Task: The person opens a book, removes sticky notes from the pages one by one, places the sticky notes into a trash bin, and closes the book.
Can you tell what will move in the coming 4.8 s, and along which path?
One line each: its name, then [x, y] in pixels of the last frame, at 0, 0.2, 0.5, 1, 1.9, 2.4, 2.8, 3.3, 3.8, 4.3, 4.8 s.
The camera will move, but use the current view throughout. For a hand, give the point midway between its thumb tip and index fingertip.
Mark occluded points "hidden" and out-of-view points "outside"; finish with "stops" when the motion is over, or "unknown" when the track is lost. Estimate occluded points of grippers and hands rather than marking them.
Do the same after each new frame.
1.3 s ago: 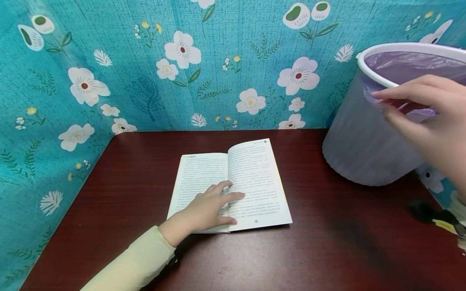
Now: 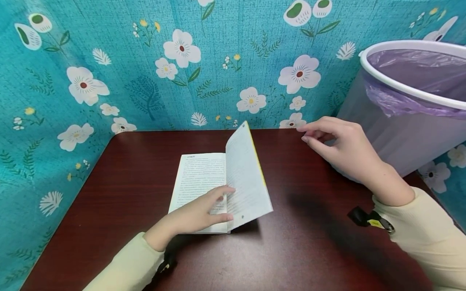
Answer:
yellow paperback book: [224, 188] [211, 188] [206, 187] [200, 188] [200, 190] [200, 190] [199, 190] [200, 191] [199, 190] [210, 187] [271, 176]
left hand: [236, 201] [224, 184] [202, 164] [192, 182] [181, 183] [184, 181] [185, 181] [187, 183] [185, 182] [183, 183] [191, 170]
right hand: [306, 135] [299, 140] [287, 146] [268, 157] [249, 172] [242, 162] [233, 158] [226, 159] [219, 164] [227, 161] [274, 143]

